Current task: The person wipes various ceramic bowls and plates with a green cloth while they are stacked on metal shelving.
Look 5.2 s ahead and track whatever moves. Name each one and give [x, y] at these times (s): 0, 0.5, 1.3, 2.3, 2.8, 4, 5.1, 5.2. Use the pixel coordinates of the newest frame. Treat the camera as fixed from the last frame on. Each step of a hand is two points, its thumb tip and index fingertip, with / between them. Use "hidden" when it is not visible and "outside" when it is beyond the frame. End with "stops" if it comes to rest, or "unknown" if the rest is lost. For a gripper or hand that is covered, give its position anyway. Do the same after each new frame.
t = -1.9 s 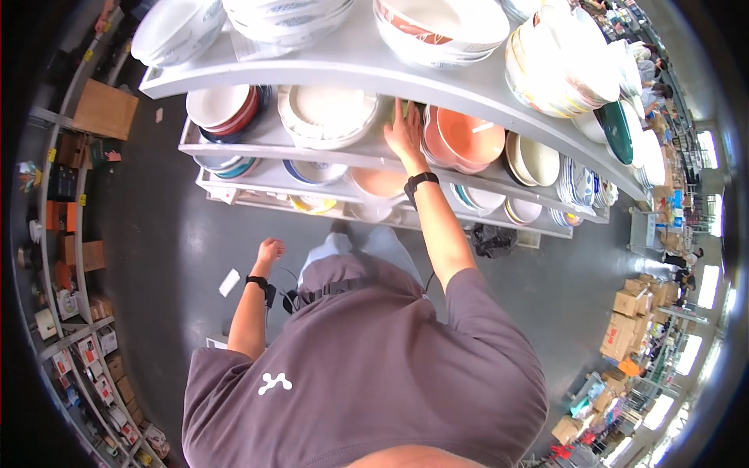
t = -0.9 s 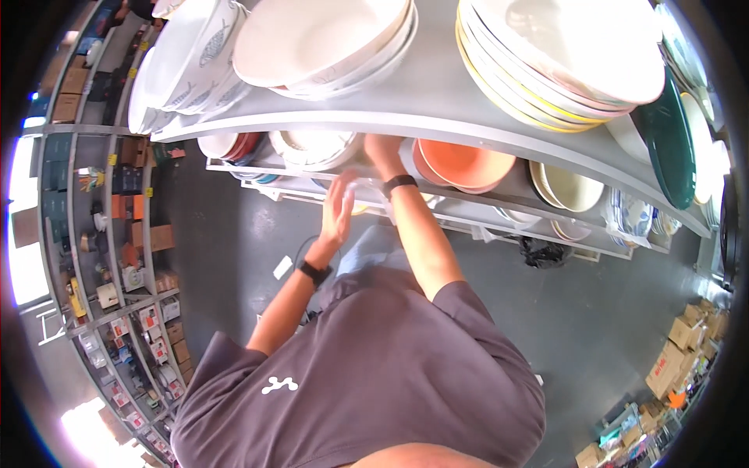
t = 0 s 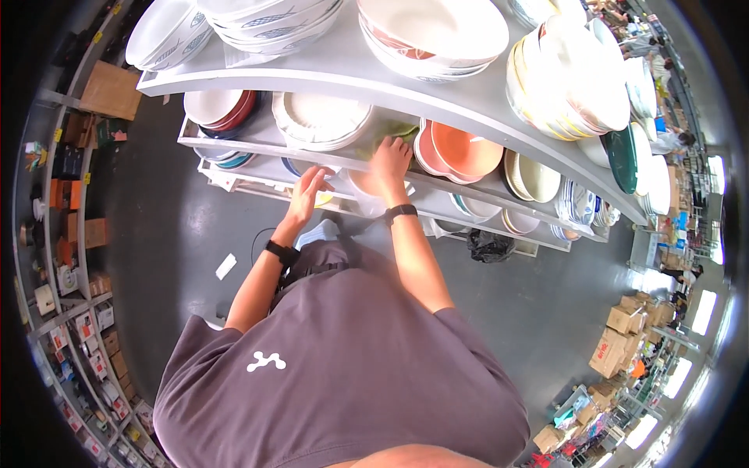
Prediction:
green cloth: [398, 131] [340, 151] [307, 195] [379, 213] [343, 213] [412, 303] [313, 210] [291, 162]
left hand: [322, 172]/[333, 175] [319, 178]/[329, 171] [274, 141]/[277, 144] [349, 149]/[348, 151] [343, 157]/[346, 161] [352, 241]/[349, 230] [306, 174]/[303, 180] [294, 128]/[294, 134]
right hand: [382, 151]/[387, 145] [380, 154]/[381, 138] [370, 170]/[370, 165] [439, 191]/[448, 184] [402, 228]/[408, 226] [435, 268]/[433, 252] [377, 208]/[378, 204] [378, 167]/[379, 161]

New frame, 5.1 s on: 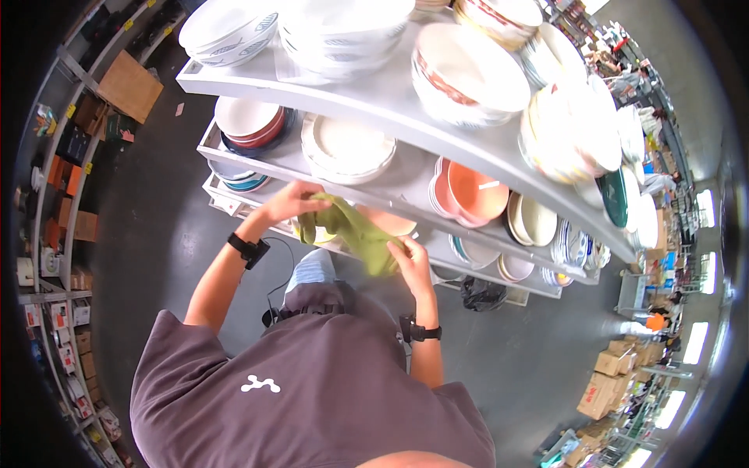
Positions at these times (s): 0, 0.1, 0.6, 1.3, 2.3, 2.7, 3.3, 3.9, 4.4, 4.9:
green cloth: [351, 230] [344, 196] [343, 160] [344, 130] [346, 136] [341, 130] [346, 130] [366, 138] [358, 132] [375, 149]
left hand: [329, 203]/[323, 209] [321, 158]/[319, 164] [308, 133]/[302, 122] [333, 161]/[311, 152] [332, 162]/[328, 150] [335, 160]/[332, 148] [336, 159]/[334, 149] [334, 162]/[324, 144] stops
right hand: [390, 244]/[390, 240] [396, 205]/[395, 200] [384, 145]/[392, 133] [343, 138]/[347, 124] [355, 161]/[342, 145] [353, 139]/[345, 119] [357, 147]/[347, 124] [378, 138]/[375, 123] [351, 139]/[350, 123] [383, 145]/[381, 134]

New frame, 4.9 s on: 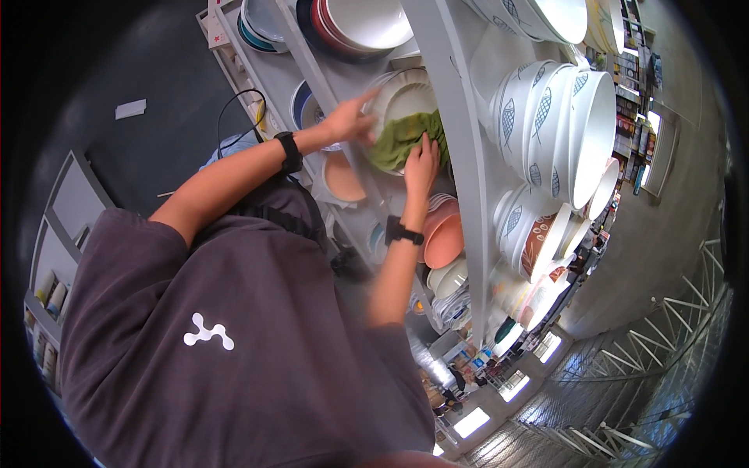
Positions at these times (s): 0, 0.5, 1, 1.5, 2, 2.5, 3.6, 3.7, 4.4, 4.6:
green cloth: [408, 138] [413, 113] [413, 143] [404, 114] [392, 115] [410, 137] [392, 129] [393, 126] [386, 148] [391, 146]
left hand: [372, 118]/[377, 90] [373, 118]/[376, 90] [371, 115]/[377, 88] [369, 119]/[372, 90] [366, 114]/[367, 85] [367, 110]/[368, 81] stops
right hand: [419, 145]/[425, 131] [416, 93]/[423, 87] [408, 156]/[415, 143] [390, 127]/[397, 113] [387, 125]/[393, 111] [408, 102]/[411, 98] [414, 118]/[415, 115] [416, 114]/[414, 112] [386, 148]/[394, 128] [407, 146]/[418, 134]

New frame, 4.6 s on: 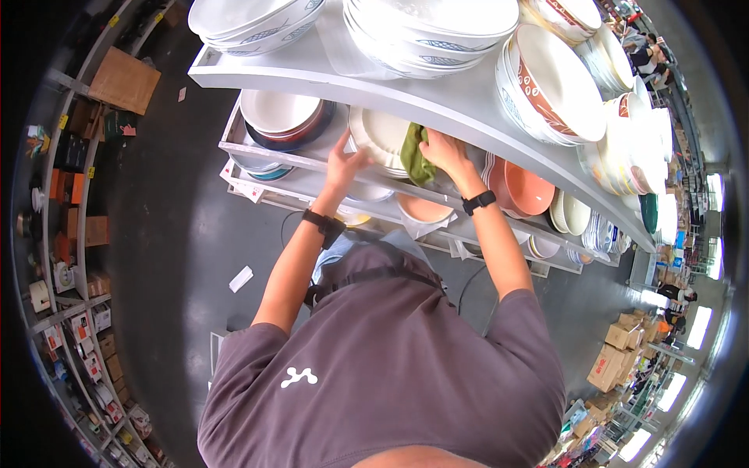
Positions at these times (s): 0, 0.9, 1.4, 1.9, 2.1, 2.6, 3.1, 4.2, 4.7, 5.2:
green cloth: [415, 153] [405, 149] [420, 149] [386, 125] [402, 146] [454, 206] [382, 254] [252, 252] [295, 155] [302, 112]
left hand: [366, 147]/[349, 130] [369, 149]/[353, 131] [367, 147]/[353, 130] [369, 148]/[356, 129] [369, 150]/[354, 130] [363, 155]/[362, 147] [368, 254]/[369, 254] [241, 272]/[240, 261] [214, 198]/[221, 178] [260, 125]/[268, 101]
right hand: [424, 141]/[423, 125] [394, 159]/[385, 140] [423, 132]/[428, 118] [372, 126]/[374, 112] [391, 156]/[389, 143] [483, 203]/[474, 174] [398, 272]/[390, 239] [267, 250]/[269, 229] [314, 172]/[312, 138] [306, 105]/[317, 90]

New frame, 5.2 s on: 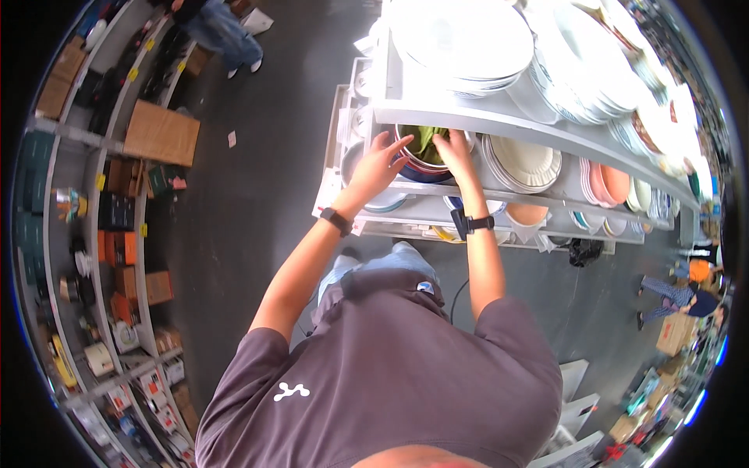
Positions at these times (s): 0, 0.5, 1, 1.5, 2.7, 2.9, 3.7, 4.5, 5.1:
green cloth: [428, 143] [433, 138] [418, 140] [405, 147] [464, 174] [451, 201] [308, 186] [285, 235] [335, 247]
left hand: [403, 159]/[406, 135] [403, 153]/[407, 150] [399, 154]/[403, 152] [397, 156]/[398, 153] [402, 166]/[403, 145] [401, 195]/[407, 168] [266, 173]/[272, 178] [271, 255]/[268, 221] [300, 256]/[301, 236]
right hand: [434, 135]/[438, 120] [433, 130]/[439, 109] [423, 126]/[419, 119] [416, 147]/[409, 138] [470, 184]/[470, 166] [459, 221]/[457, 199] [351, 146]/[345, 151] [302, 219]/[295, 209] [358, 231]/[356, 219]

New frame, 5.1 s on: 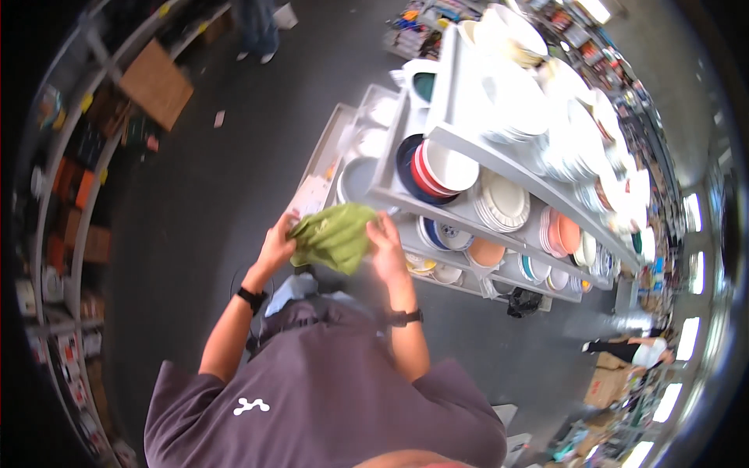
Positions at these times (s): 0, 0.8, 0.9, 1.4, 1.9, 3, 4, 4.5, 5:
green cloth: [334, 236] [392, 263] [401, 247] [531, 185] [510, 167] [490, 158] [551, 192] [544, 184] [537, 184]
left hand: [289, 240]/[297, 220] [392, 260]/[404, 254] [400, 256]/[417, 247] [392, 190]/[405, 192] [440, 146]/[454, 133] [432, 141]/[435, 127] [417, 130]/[419, 119] [414, 127]/[409, 114] [418, 131]/[416, 116]
right hand: [369, 224]/[366, 214] [380, 268]/[391, 242] [393, 261]/[400, 242] [538, 176]/[548, 171] [513, 173]/[519, 169] [472, 168]/[483, 169] [546, 199]/[559, 191] [538, 197]/[545, 186] [541, 193]/[544, 184]

